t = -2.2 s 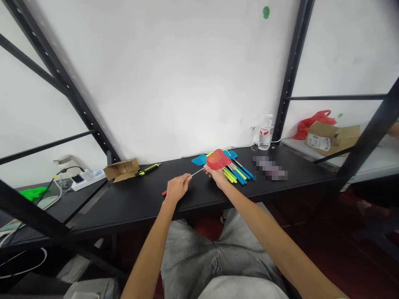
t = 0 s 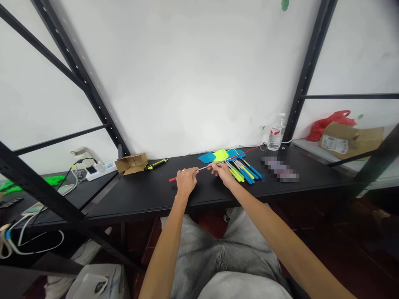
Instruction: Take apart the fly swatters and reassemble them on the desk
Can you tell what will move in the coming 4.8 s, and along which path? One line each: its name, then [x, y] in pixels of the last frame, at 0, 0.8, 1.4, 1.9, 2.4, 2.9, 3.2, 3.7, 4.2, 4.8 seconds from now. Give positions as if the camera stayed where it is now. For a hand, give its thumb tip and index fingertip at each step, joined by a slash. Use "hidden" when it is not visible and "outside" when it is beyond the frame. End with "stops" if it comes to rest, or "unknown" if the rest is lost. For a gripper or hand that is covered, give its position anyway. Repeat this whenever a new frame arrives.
red telescopic fly swatter: [217, 164] [221, 163] [222, 161] [222, 160] [223, 159] [231, 159] [231, 159] [232, 160] [223, 162] [218, 164]
left hand: [196, 171]/[198, 170] [203, 175]/[203, 171] [201, 172]/[202, 170] [195, 171]/[196, 170] [196, 172]/[197, 171] [205, 176]/[204, 173] [205, 174]/[204, 173] [199, 171]/[199, 172] [176, 173]/[176, 173] [154, 178]/[155, 177]
right hand: [211, 163]/[208, 167] [206, 168]/[205, 173] [210, 164]/[208, 168] [215, 160]/[212, 164] [220, 158]/[215, 161] [205, 172]/[205, 176] [206, 170]/[206, 174] [210, 164]/[208, 169] [214, 162]/[211, 168] [213, 161]/[209, 168]

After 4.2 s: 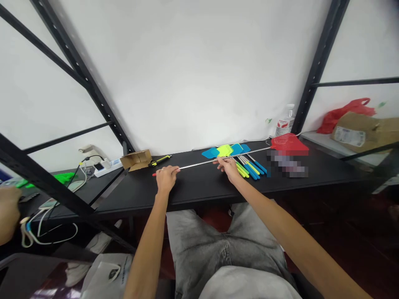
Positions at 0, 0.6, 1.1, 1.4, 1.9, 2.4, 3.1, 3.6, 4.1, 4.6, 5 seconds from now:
red telescopic fly swatter: [227, 158] [221, 160] [216, 160] [216, 160] [219, 159] [223, 158] [240, 151] [235, 152] [232, 154] stops
left hand: [179, 169]/[179, 169] [158, 174]/[159, 173] [156, 176]/[157, 174] [156, 176]/[155, 174] [161, 176]/[161, 175] [169, 177]/[169, 175] [208, 167]/[208, 166] [201, 169]/[200, 169] stops
right hand: [217, 157]/[214, 164] [215, 157]/[212, 164] [222, 153]/[220, 158] [227, 151]/[224, 157] [219, 155]/[217, 159] [219, 156]/[219, 158] [214, 160]/[214, 162] [224, 153]/[220, 157] [218, 158]/[215, 161] [229, 150]/[224, 154] [236, 148]/[231, 151]

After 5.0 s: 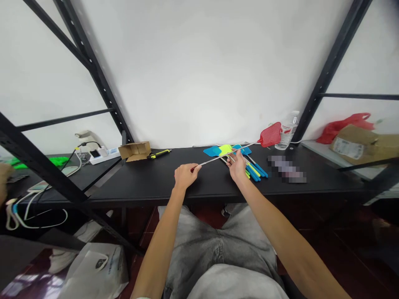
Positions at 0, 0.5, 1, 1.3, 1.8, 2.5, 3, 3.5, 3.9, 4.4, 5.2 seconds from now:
red telescopic fly swatter: [232, 153] [230, 155] [228, 155] [224, 155] [220, 158] [221, 156] [222, 151] [208, 158] [208, 160] [205, 156] [202, 163]
right hand: [240, 148]/[233, 151] [237, 149]/[233, 153] [229, 152]/[227, 155] [219, 156]/[218, 158] [206, 162]/[205, 163] [224, 151]/[218, 151] [236, 143]/[237, 147] [213, 157]/[216, 157] [212, 159]/[213, 158] [201, 165]/[201, 167] [242, 159]/[246, 157]

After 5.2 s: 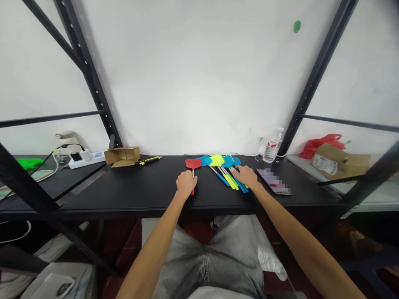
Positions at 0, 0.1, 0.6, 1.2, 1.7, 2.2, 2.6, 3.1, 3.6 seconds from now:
red telescopic fly swatter: [193, 173] [195, 172] [189, 169] [182, 170] [172, 171] [168, 173] [167, 174] [165, 174] [164, 175]
bunch of colorful fly swatters: [224, 170] [223, 170] [204, 173] [198, 174] stops
left hand: [195, 177]/[192, 178] [199, 177]/[196, 179] [202, 174]/[201, 168] [200, 175]/[200, 170] [197, 178]/[192, 170] [190, 179]/[187, 171] [191, 180]/[187, 172] [187, 176]/[184, 172] [167, 176]/[169, 172]
right hand: [232, 170]/[236, 168] [230, 171]/[235, 169] [204, 175]/[209, 174] [199, 176]/[199, 169] [209, 173]/[213, 167] [223, 173]/[223, 170] [227, 175]/[226, 172] [228, 175]/[225, 172] [226, 173]/[227, 168]

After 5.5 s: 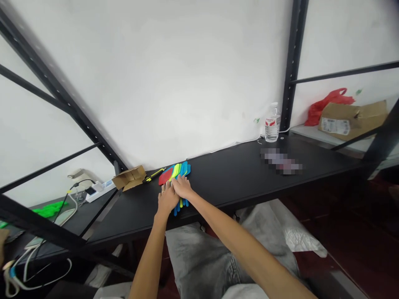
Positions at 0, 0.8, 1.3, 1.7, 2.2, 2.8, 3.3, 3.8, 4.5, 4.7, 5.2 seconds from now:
red telescopic fly swatter: [163, 184] [148, 196] stops
bunch of colorful fly swatters: [177, 183] [161, 187] [160, 190] stops
blue fly swatter head: hidden hidden [175, 173] [189, 172] [223, 145] [225, 151] [227, 145] [222, 142] [233, 123] [228, 142] [198, 159]
metal fly swatter rod: hidden hidden hidden [181, 185] [207, 166] [202, 160] [200, 143] [207, 140] [214, 139] [230, 159] [216, 177]
blue fly swatter handle grip: hidden hidden hidden [178, 200] [204, 180] [202, 184] [205, 177] [212, 180] [214, 198] [232, 172] [250, 163]
right hand: [173, 177]/[179, 175] [207, 177]/[206, 172] [208, 177]/[207, 173] [207, 177]/[206, 175] [206, 167]/[207, 173] [208, 165]/[208, 171] [213, 159]/[212, 165] [216, 155]/[216, 163] [228, 139]/[228, 145] [234, 152]/[233, 155] [218, 169]/[222, 177]

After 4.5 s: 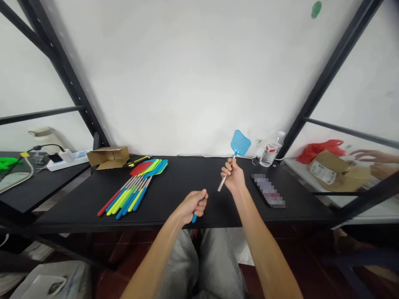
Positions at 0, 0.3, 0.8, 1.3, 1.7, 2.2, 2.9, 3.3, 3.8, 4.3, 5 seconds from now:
blue fly swatter head: [241, 143] [228, 158] [192, 164] [182, 177] [183, 179] stops
metal fly swatter rod: [227, 174] [235, 197] [215, 214] [243, 182] [241, 180] [204, 190] stops
blue fly swatter handle grip: [196, 213] [221, 187] [240, 184] [240, 184] [240, 184] [229, 183] [210, 181] [214, 182] [218, 181] [215, 186] [215, 186]
blue telescopic fly swatter: [148, 182] [148, 182] [148, 182] [148, 182] [148, 182] [148, 182] [148, 182] [148, 182] [152, 180] [216, 167] [230, 169]
left hand: [209, 186]/[208, 195] [221, 183]/[219, 174] [196, 169]/[201, 172] [180, 181]/[176, 188] [186, 188]/[186, 184] [184, 189]/[185, 183] [184, 189]/[185, 183] [152, 189]/[146, 188] [149, 188]/[143, 190] [210, 180]/[207, 178] [222, 183]/[223, 192]
right hand: [230, 157]/[227, 163] [231, 172]/[228, 172] [209, 183]/[210, 191] [240, 178]/[243, 177] [239, 181]/[243, 180] [208, 176]/[208, 171] [208, 178]/[209, 177] [213, 180]/[212, 178] [215, 177]/[213, 175] [219, 169]/[212, 169] [233, 162]/[233, 165]

